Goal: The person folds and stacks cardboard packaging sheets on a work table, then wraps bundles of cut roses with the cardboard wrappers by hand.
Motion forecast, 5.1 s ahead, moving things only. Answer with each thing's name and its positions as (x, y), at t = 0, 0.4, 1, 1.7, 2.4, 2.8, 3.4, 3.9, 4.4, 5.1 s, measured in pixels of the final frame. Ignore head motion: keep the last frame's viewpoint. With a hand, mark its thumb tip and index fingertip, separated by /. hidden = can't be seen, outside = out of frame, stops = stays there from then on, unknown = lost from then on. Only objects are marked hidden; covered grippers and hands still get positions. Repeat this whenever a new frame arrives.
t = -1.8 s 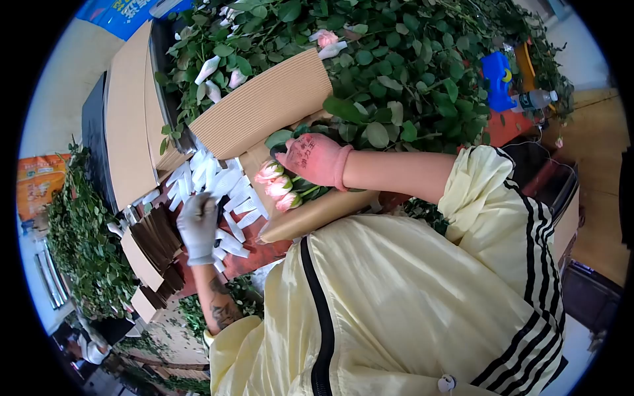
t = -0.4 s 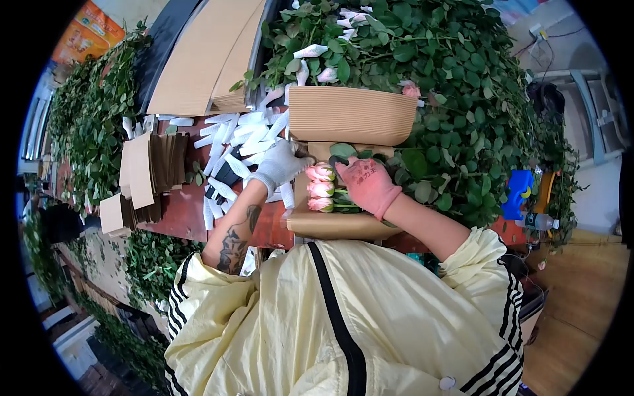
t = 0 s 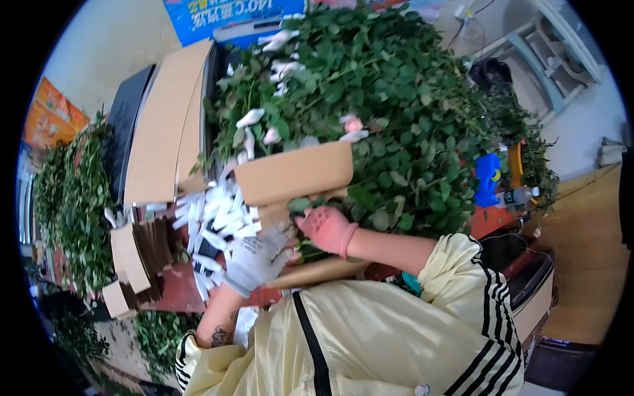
pink rose with leafy stem: hidden (273, 89) (476, 32) (292, 213) (286, 213) (287, 213) (289, 211) (281, 216) stops
left hand: (286, 254)/(288, 235) (294, 258)/(293, 237) (298, 263)/(291, 238) (297, 263)/(292, 245) (267, 229)/(264, 218) (263, 223)/(261, 218) (289, 243)/(291, 222) stops
right hand: (309, 226)/(307, 222) (272, 109)/(265, 99) unknown

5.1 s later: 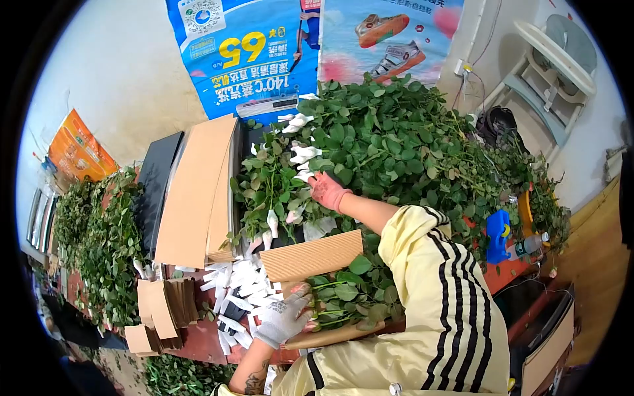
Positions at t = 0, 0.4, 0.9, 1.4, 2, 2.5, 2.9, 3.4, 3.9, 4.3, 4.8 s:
pink rose with leafy stem: (307, 176) (487, 14) (550, 51) (329, 141) (334, 134) (327, 145) (328, 153) (432, 55) (511, 126) (295, 309) (328, 285)
rose with white net sleeve: (308, 153) outside (602, 97) (310, 151) (314, 158) (311, 174) stops
white foam net sleeve: hidden hidden (545, 41) (425, 82) (329, 133) (324, 144) (324, 152) (428, 48) (371, 166) (289, 311) hidden
left hand: (311, 313)/(310, 295) (311, 314)/(309, 296) (310, 315)/(309, 297) (312, 315)/(309, 297) (311, 313)/(308, 297) (311, 311)/(309, 295) (312, 311)/(310, 294) (310, 313)/(308, 295) (306, 318)/(295, 281) (268, 331)/(266, 321) (291, 314)/(262, 275)
right hand: (321, 191)/(321, 189) (499, 46)/(496, 38) (545, 77)/(544, 70) (350, 145)/(349, 145) (376, 142)/(374, 138) (370, 143)/(366, 128) (343, 150)/(345, 148) (441, 75)/(444, 68) (527, 122)/(528, 94) (334, 281)/(328, 277) (365, 267)/(349, 257)

